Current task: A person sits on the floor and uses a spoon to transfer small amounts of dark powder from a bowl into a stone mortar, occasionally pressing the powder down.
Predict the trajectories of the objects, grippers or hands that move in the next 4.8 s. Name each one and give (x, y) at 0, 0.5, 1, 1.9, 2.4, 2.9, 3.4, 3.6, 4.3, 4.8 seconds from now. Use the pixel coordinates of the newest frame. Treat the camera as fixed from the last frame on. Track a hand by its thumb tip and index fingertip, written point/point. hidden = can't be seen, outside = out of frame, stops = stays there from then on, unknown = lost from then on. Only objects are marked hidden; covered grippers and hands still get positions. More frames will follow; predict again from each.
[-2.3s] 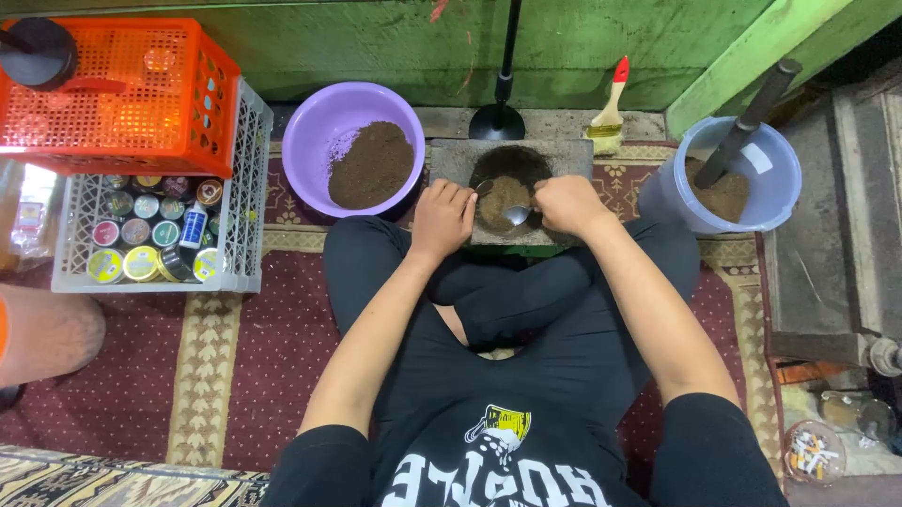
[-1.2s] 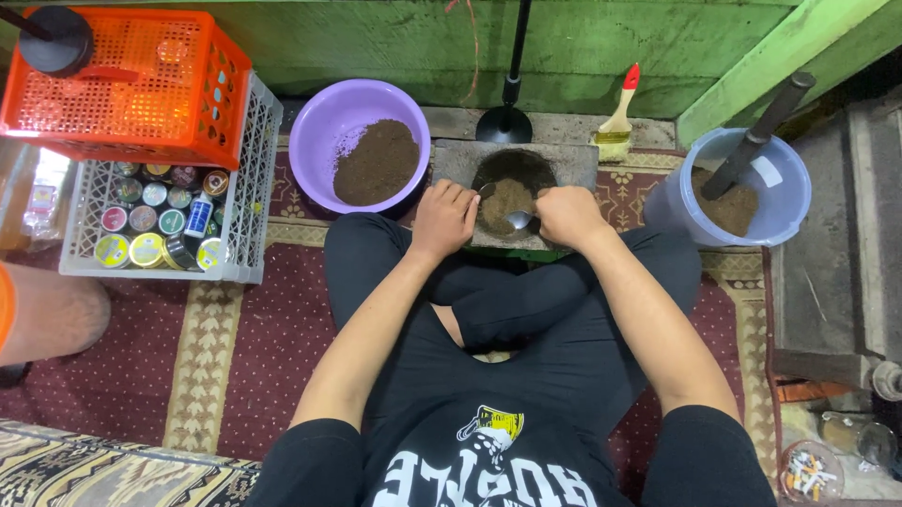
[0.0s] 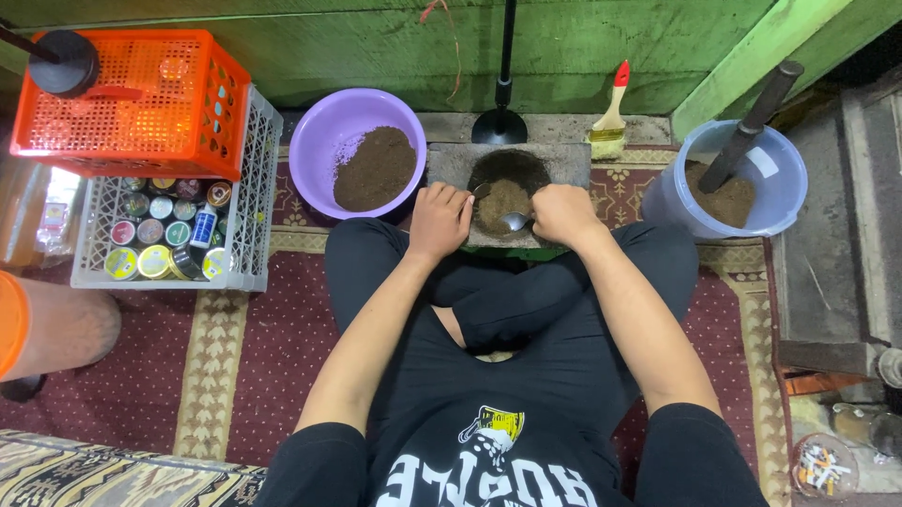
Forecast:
metal spoon: (521, 220) (517, 220) (537, 203) (503, 160) (382, 134) (538, 168) (526, 179) (526, 182) (525, 189) (516, 198)
metal spoon: (476, 190) (476, 191) (475, 194) (349, 165) (315, 167) (379, 166) (484, 157) (467, 160) (462, 183) (462, 177)
left hand: (472, 199)/(469, 198) (473, 199)/(469, 197) (469, 198)/(468, 196) (343, 170)/(346, 164) (317, 186)/(316, 176) (373, 180)/(374, 169) (478, 162)/(479, 159) (461, 155)/(456, 158) (450, 164)/(443, 185) (457, 163)/(445, 182)
right hand: (539, 222)/(548, 218) (530, 222)/(539, 218) (547, 205)/(548, 205) (511, 163)/(515, 163) (407, 148)/(388, 125) (552, 175)/(546, 170) (539, 194)/(540, 183) (539, 194)/(542, 184) (541, 200)/(539, 192) (537, 208)/(536, 208)

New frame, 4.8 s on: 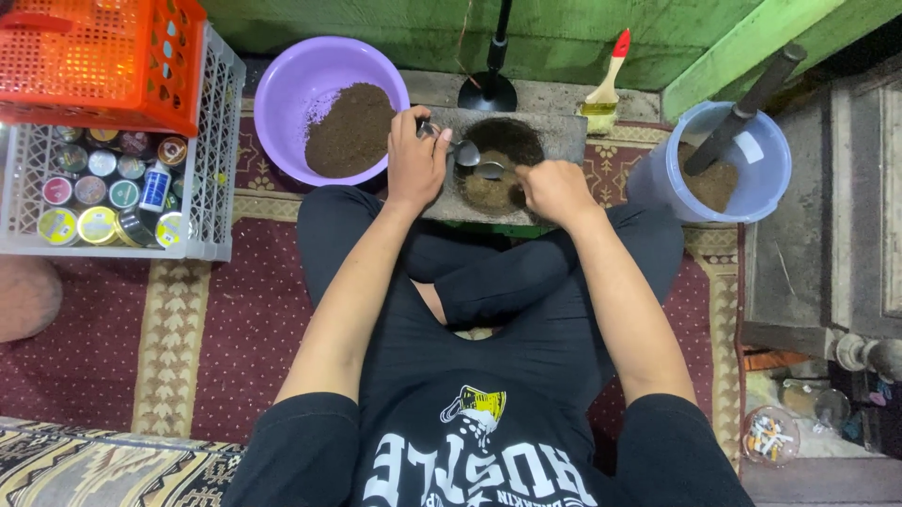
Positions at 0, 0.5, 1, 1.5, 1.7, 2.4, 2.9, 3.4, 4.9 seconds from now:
right hand: (528, 182)/(527, 182) (524, 190)/(530, 192) (524, 185)/(526, 191) (524, 186)/(526, 192) (527, 178)/(530, 185) (521, 183)/(525, 189) (524, 179)/(529, 185) (524, 191)/(532, 199) (520, 200)/(527, 207)

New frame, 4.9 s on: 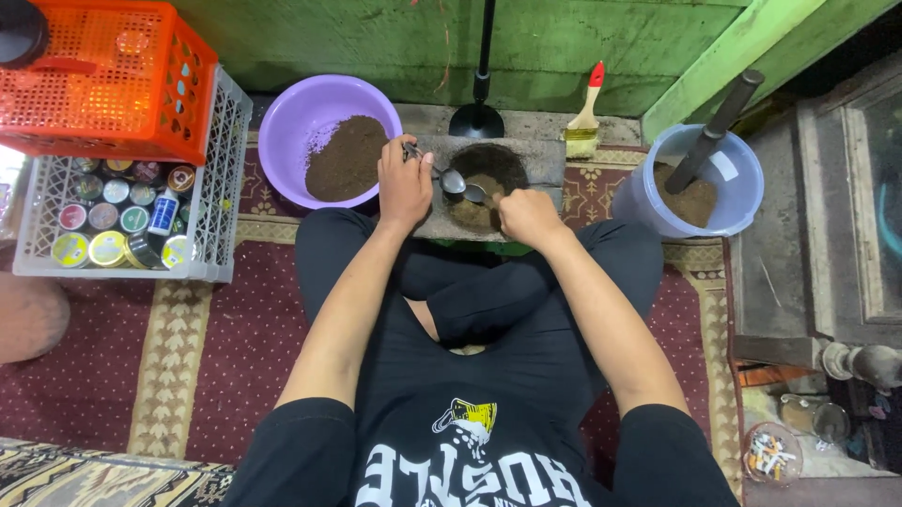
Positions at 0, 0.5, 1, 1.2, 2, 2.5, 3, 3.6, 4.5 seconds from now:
metal spoon: (489, 199) (490, 192) (493, 186) (487, 197) (493, 212) (489, 206) (490, 201) (500, 200) (510, 185)
right hand: (507, 217)/(514, 224) (504, 207)/(512, 216) (508, 201)/(508, 201) (503, 214)/(507, 217) (511, 219)/(522, 231) (510, 219)/(512, 222) (510, 216)/(515, 219) (522, 218)/(512, 203) (531, 208)/(517, 183)

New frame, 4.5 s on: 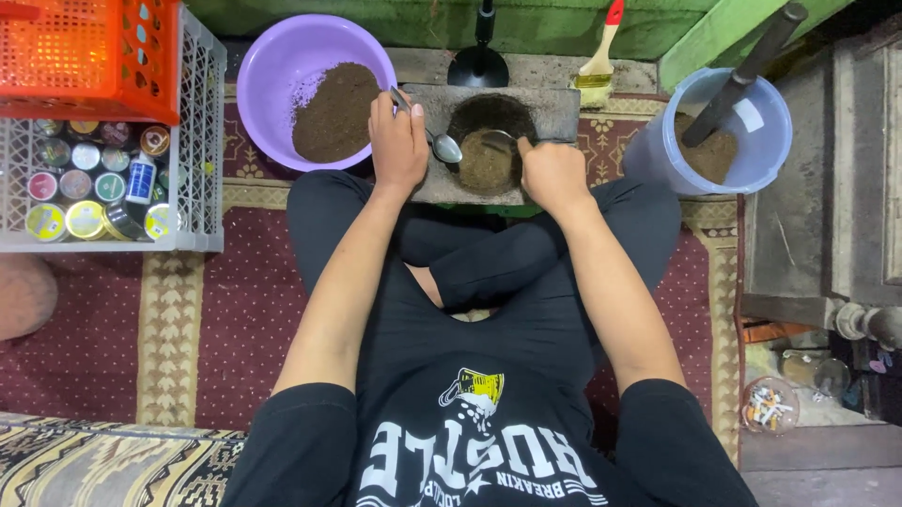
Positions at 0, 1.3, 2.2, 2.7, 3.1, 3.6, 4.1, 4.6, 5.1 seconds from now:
metal spoon: (514, 139) (499, 170) (521, 157) (514, 171) (508, 175) stops
metal spoon: (428, 135) (428, 133) (459, 147) (462, 158) stops
left hand: (415, 107)/(415, 119) (417, 107)/(413, 131) (462, 140)/(448, 143) (466, 154)/(458, 156) (460, 141)/(452, 144) stops
right hand: (538, 165)/(522, 137) (529, 183)/(539, 191) (536, 164)/(529, 156) (535, 183)/(537, 178) (531, 179)/(539, 183) (528, 177)/(531, 179) (527, 179)/(530, 181) (521, 179)/(519, 184) (519, 179)/(520, 181)

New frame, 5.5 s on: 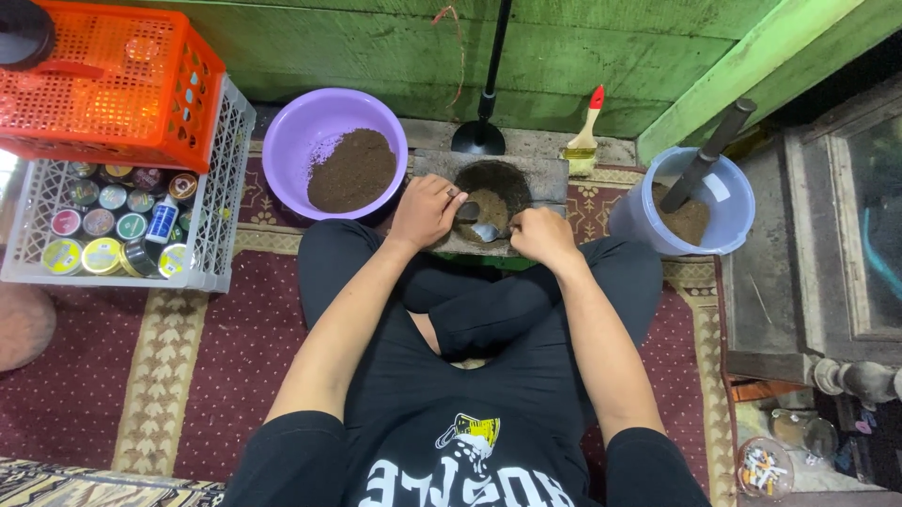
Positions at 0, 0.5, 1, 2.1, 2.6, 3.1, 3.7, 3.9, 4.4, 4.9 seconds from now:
metal spoon: (500, 231) (504, 226) (523, 204) (494, 168) (375, 142) (504, 160) (511, 184) (513, 186) (513, 196) (512, 195)
metal spoon: (464, 206) (458, 205) (454, 197) (361, 162) (290, 150) (356, 141) (466, 174) stops
left hand: (465, 196)/(456, 198) (459, 192)/(446, 199) (453, 181)/(439, 197) (343, 162)/(353, 176) (285, 163)/(285, 150) (350, 162)/(359, 150) (465, 172)/(464, 170) (466, 176)/(463, 174) stops
right hand: (517, 231)/(516, 235) (515, 228)/(513, 227) (533, 208)/(531, 207) (505, 167)/(500, 168) (402, 168)/(389, 143) (520, 168)/(519, 167) (526, 205)/(526, 194) (527, 211)/(527, 199) stops

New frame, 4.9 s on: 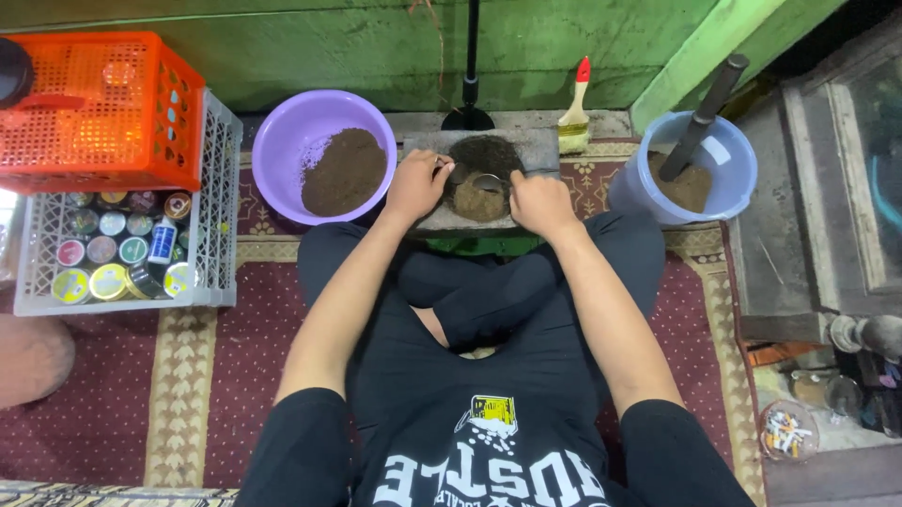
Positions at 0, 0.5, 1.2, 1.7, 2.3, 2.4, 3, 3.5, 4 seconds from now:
metal spoon: (503, 182) (496, 182) (497, 209) (514, 201) (486, 216) (486, 212) (490, 225) (490, 225) (497, 219)
metal spoon: (451, 166) (450, 169) (453, 179) (458, 187) (461, 196) (461, 198) (468, 189) (461, 203) (462, 201)
left hand: (450, 166)/(447, 167) (451, 169)/(451, 168) (450, 187)/(450, 183) (452, 195)/(456, 190) (450, 203)/(459, 200) (451, 203)/(459, 201) (458, 201)/(466, 191) (455, 208)/(455, 208) (454, 208)/(457, 207)
right hand: (512, 197)/(515, 180) (510, 198)/(509, 185) (521, 213)/(509, 205) (532, 218)/(526, 209) (495, 219)/(499, 215) (494, 208)/(490, 206) (497, 235)/(488, 219) (506, 225)/(487, 207) (496, 207)/(492, 195)

